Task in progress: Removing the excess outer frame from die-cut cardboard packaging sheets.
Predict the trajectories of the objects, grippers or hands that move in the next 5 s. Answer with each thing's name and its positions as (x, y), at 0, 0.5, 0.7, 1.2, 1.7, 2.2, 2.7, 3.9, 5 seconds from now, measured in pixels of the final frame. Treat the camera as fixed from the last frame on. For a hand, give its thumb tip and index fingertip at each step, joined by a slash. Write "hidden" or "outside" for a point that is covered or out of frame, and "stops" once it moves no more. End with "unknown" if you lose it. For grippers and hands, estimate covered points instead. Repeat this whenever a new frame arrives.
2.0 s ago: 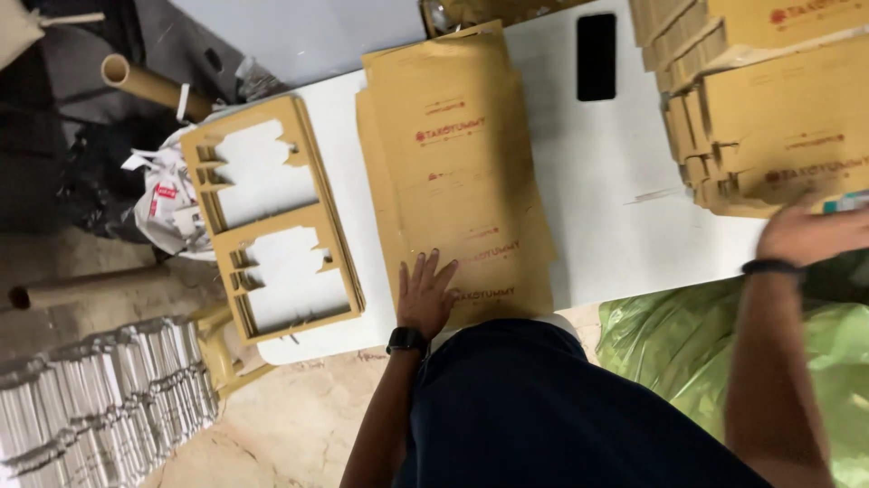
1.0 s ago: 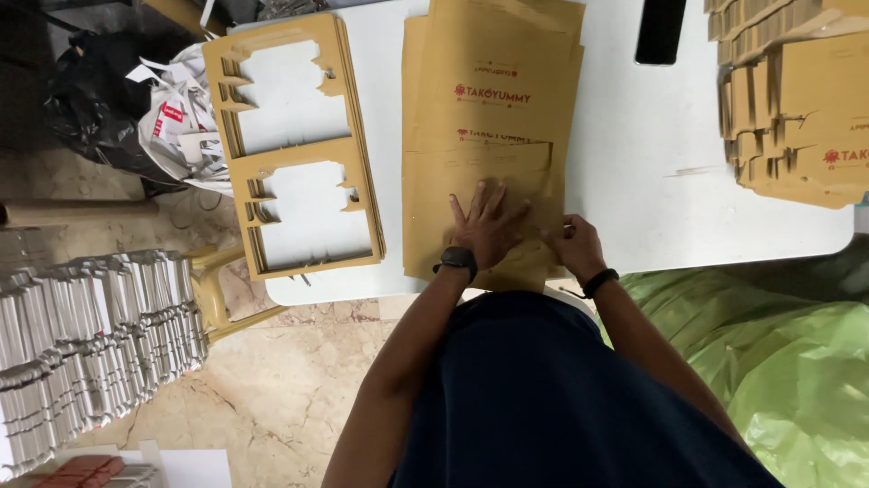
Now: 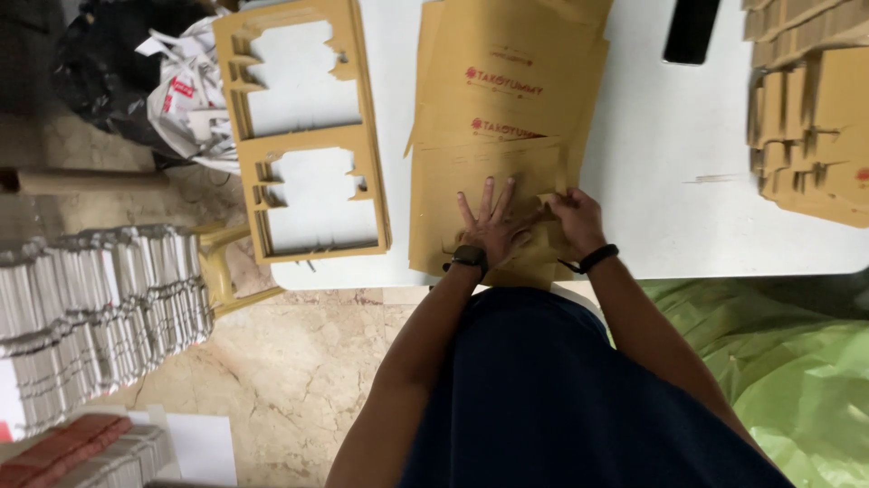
bunch of brown Takoyummy box blanks: (489, 203) (497, 201) (492, 205) (503, 212) (501, 215) (500, 213) (500, 207) (491, 203) (472, 184)
left hand: (530, 236)/(537, 213) (459, 229)/(432, 215) (452, 238)/(416, 224) (443, 238)/(435, 244) (441, 240)/(432, 243) (440, 221)/(429, 226) (437, 226)/(434, 228) (423, 252)/(406, 235) (526, 222)/(526, 183)
right hand: (541, 192)/(551, 194) (556, 192)/(557, 198) (549, 197)/(554, 201) (453, 240)/(468, 224) (458, 237)/(468, 226) (450, 241)/(467, 227) (447, 233)/(468, 226) (577, 126)/(598, 120) (540, 239)/(547, 222)

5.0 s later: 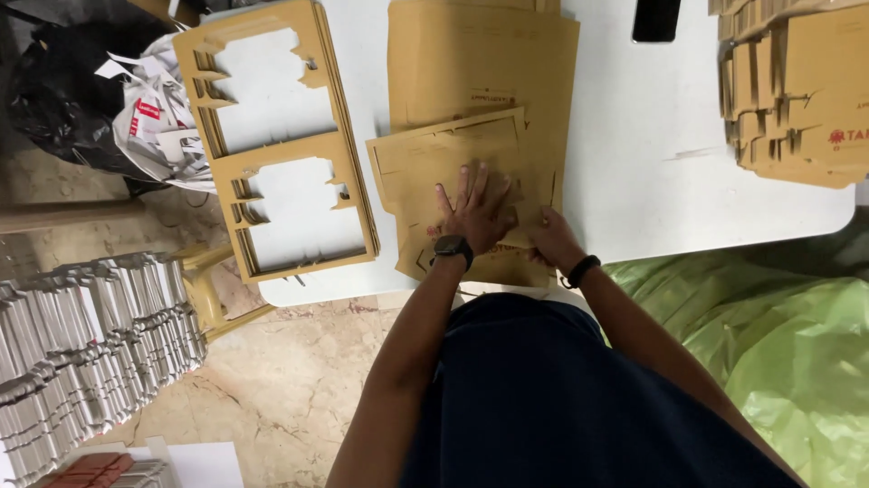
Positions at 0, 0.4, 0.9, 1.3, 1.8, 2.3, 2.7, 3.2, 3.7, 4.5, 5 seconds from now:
brown cardboard outer waste frame: (527, 190) (527, 194) (519, 185) (521, 181) (516, 179) (560, 161) (569, 181) (568, 196) (572, 192) (571, 191) (561, 188)
bunch of brown Takoyummy box blanks: (455, 183) (454, 189) (450, 190) (455, 191) (448, 204) (486, 185) (501, 197) (506, 202) (510, 201) (509, 203) (504, 198)
left hand: (512, 217)/(508, 177) (510, 220)/(506, 179) (503, 218)/(496, 174) (511, 221)/(489, 172) (400, 201)/(365, 202) (413, 216)/(389, 193) (445, 211)/(436, 220) (440, 215)/(437, 223) (449, 217)/(443, 229) (461, 242)/(448, 245) (456, 242)/(442, 240)
right hand: (528, 232)/(533, 214) (527, 217)/(530, 215) (493, 182)/(508, 181) (501, 171)/(502, 184) (495, 171)/(498, 177) (549, 160)/(552, 159) (485, 194)/(491, 185) (455, 204)/(463, 205) (459, 229)/(469, 212) (461, 246)/(457, 206) (534, 193)/(546, 180)

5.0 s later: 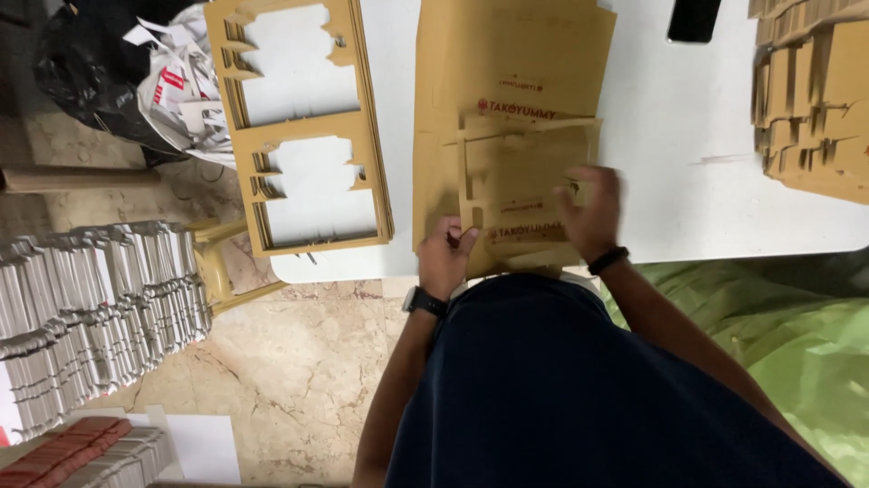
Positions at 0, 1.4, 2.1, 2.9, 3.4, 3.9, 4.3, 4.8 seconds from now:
brown cardboard outer waste frame: (587, 183) (785, 436) (654, 400) outside outside outside hidden hidden
bunch of brown Takoyummy box blanks: (527, 190) (509, 210) stops
left hand: (475, 231)/(461, 228) (573, 408)/(598, 347) (663, 435)/(656, 418) outside outside outside outside (508, 325)/(503, 315)
right hand: (558, 186)/(572, 174) (847, 455)/(830, 424) (659, 462)/(682, 422) outside outside outside (731, 415)/(745, 411) unknown

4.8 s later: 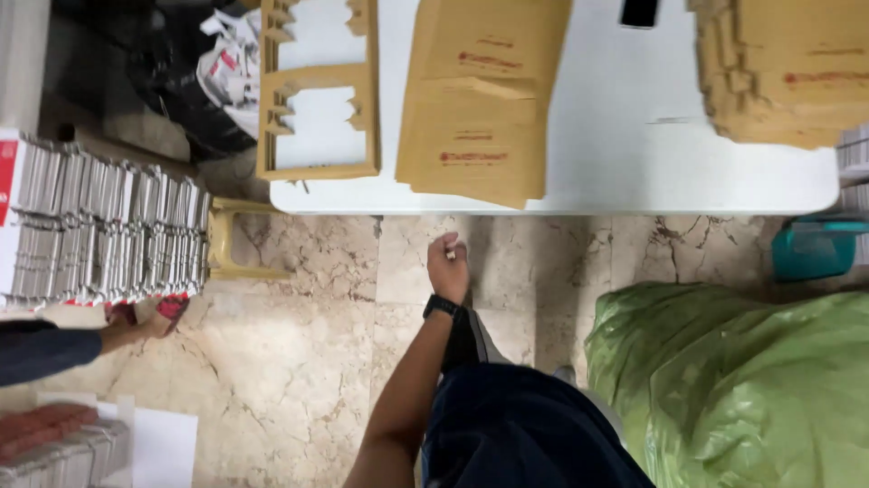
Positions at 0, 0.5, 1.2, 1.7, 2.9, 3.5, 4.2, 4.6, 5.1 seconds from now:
stack of brown printed die-cut cardboard sheets: (481, 87) (488, 91) (495, 86) (491, 70) (504, 64) (508, 83) (512, 92) (501, 89) (498, 99)
bunch of brown Takoyummy box blanks: (472, 138) (472, 138) (480, 142) (480, 140) (513, 123) (514, 115) outside (832, 40) (786, 37)
left hand: (458, 243)/(455, 235) (446, 159)/(415, 162) (442, 165)/(426, 152) (448, 163)/(423, 158) (444, 107)/(448, 104) (438, 142)/(439, 141) (446, 132)/(441, 136) (444, 128)/(445, 136) (444, 135)/(442, 144)

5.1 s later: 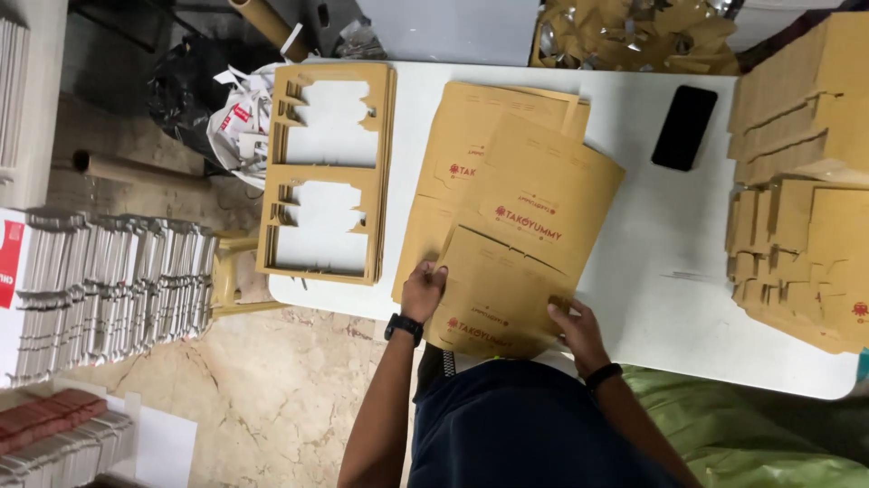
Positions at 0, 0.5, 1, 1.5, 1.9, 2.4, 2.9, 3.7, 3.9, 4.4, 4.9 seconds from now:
stack of brown printed die-cut cardboard sheets: (509, 224) (499, 224) (475, 212) (484, 207) (486, 209) (463, 195) (460, 192) (479, 227) (475, 212) (458, 188) (440, 217)
left hand: (446, 267)/(444, 268) (435, 252)/(430, 252) (405, 236)/(403, 237) (416, 244)/(407, 232) (407, 250)/(405, 243) (401, 212)/(407, 208) (411, 177)/(406, 166) (416, 258)/(412, 245) (418, 213)/(415, 207) (401, 91)/(395, 73) (371, 156)/(374, 120)
right hand: (540, 297)/(568, 296) (549, 279)/(587, 264) (509, 256)/(543, 239) (507, 279)/(541, 275) (503, 304)/(543, 297) (497, 263)/(520, 274) (511, 243)/(527, 233) (497, 321)/(514, 315) (493, 302)/(508, 297) (501, 222)/(536, 217) (511, 286)/(535, 268)

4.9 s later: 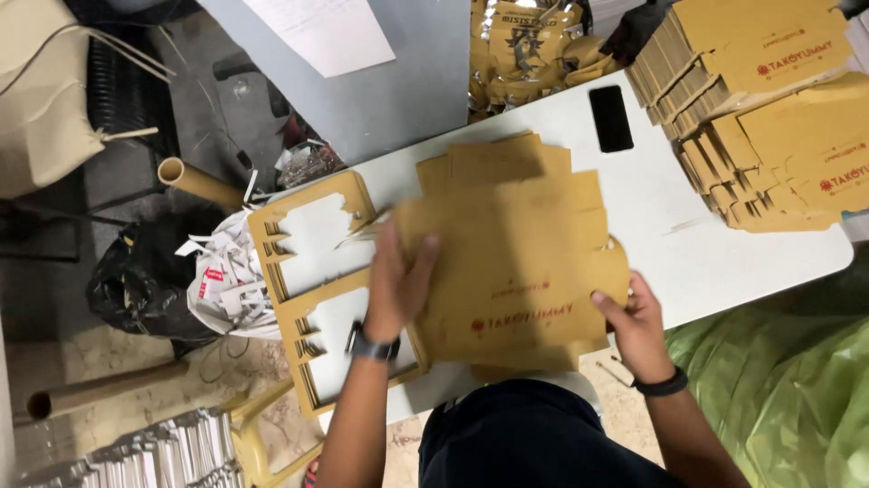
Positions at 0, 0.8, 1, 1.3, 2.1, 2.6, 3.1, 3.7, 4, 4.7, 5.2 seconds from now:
stack of brown printed die-cut cardboard sheets: (508, 260) (521, 257) (522, 255) (517, 261) (516, 255) (513, 243) (510, 244) (504, 238) (501, 237) (513, 206) (516, 249)
left hand: (435, 233)/(418, 204) (461, 304)/(435, 294) (461, 314)/(442, 314) (471, 333)/(462, 332) (508, 313)/(473, 316) (507, 317)/(476, 303) (510, 378)/(479, 327) (501, 356)/(475, 338) (490, 302)/(467, 312) (485, 312)/(475, 314) (504, 364)/(488, 359)
right hand: (593, 291)/(602, 265) (564, 335)/(574, 323) (565, 333)/(573, 324) (572, 330)/(585, 316) (579, 299)/(591, 273) (570, 278)/(580, 261) (595, 338)/(586, 277) (602, 326)/(582, 285) (575, 273)/(588, 265) (577, 272)/(583, 255) (588, 319)/(604, 298)

